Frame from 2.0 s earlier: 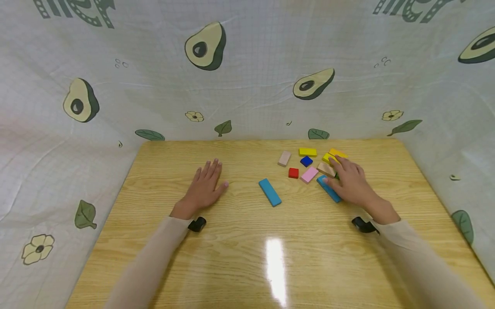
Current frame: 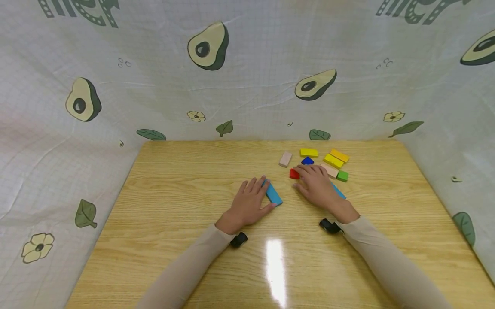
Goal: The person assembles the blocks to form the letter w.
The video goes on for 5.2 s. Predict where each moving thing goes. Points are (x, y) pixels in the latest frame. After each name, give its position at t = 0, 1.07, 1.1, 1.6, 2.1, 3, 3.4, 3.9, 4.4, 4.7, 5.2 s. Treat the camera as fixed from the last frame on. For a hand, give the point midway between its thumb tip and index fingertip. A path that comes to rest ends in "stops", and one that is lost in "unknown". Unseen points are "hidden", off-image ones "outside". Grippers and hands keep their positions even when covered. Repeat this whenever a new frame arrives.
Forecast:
long light blue block: (272, 193) (272, 192) (272, 192) (261, 188) (241, 184) (220, 182) (216, 181) stops
left hand: (274, 193) (277, 195) (277, 195) (265, 190) (244, 186) (222, 183) (217, 182) stops
right hand: (297, 177) (299, 176) (298, 176) (298, 176) (298, 176) (298, 170) (293, 165) (288, 162) (286, 162) stops

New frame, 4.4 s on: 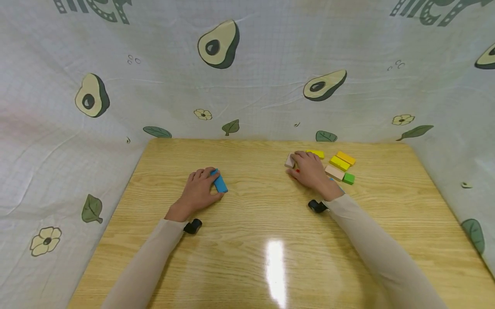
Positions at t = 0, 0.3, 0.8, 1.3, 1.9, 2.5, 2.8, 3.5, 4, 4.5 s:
short beige wooden block: (290, 160) (290, 160) (288, 161) (270, 161) (247, 162) (234, 162) (231, 163) (220, 165) (215, 167) (214, 166)
right hand: (292, 163) (293, 163) (290, 161) (272, 161) (247, 163) (233, 162) (229, 162) (218, 163) (213, 165) (212, 165)

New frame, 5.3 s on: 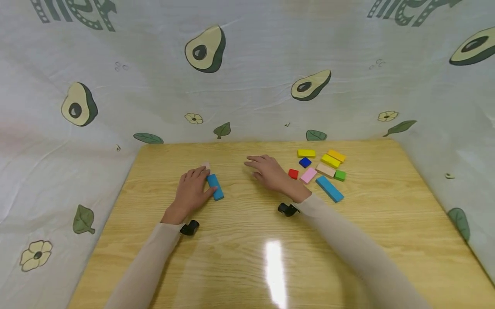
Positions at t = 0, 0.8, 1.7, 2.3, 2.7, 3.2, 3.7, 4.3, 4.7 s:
red square block: (293, 173) (293, 173) (293, 173) (288, 175) (264, 186) (243, 195) (233, 197) stops
right hand: (249, 169) (298, 174) (300, 176) (290, 177) (267, 189) (243, 197) (234, 199) stops

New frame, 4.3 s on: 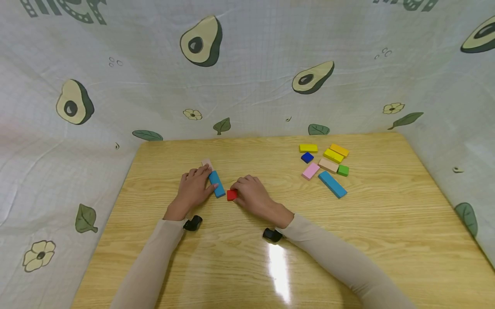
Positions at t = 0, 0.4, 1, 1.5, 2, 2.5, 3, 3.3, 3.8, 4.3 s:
pink rectangular block: (311, 171) (311, 171) (311, 171) (311, 171) (311, 171) (311, 171) (311, 171) (310, 171) (300, 173) (268, 178)
right hand: (232, 197) (230, 198) (255, 186) (294, 174) (315, 172) (321, 176) (317, 173) (315, 173) (302, 174) (270, 179)

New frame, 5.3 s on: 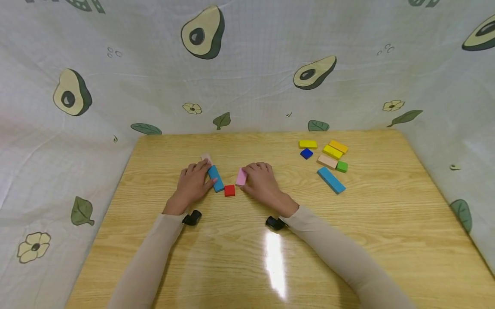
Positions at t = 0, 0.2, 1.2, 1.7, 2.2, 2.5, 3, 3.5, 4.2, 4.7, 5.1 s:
yellow rectangular block: (308, 144) (308, 144) (308, 144) (308, 144) (308, 144) (304, 145) (295, 149) (274, 152) (248, 158) (244, 159) (243, 162)
right hand: (241, 179) (240, 180) (285, 162) (308, 149) (310, 146) (306, 147) (296, 148) (275, 153) (248, 159) (244, 160) (243, 159)

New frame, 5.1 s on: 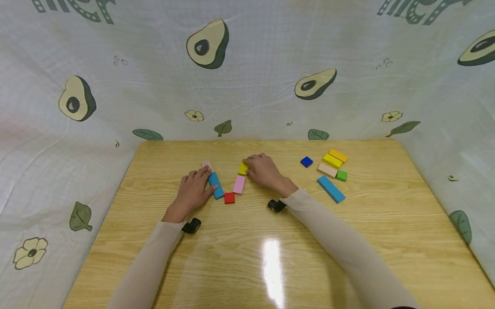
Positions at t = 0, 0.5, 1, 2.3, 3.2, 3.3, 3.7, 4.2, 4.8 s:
dark blue square block: (306, 161) (306, 161) (306, 161) (306, 161) (301, 163) (298, 164) (280, 164) (262, 163) (259, 162)
right hand: (244, 166) (242, 168) (250, 169) (308, 162) (302, 163) (298, 164) (281, 165) (262, 164) (258, 162)

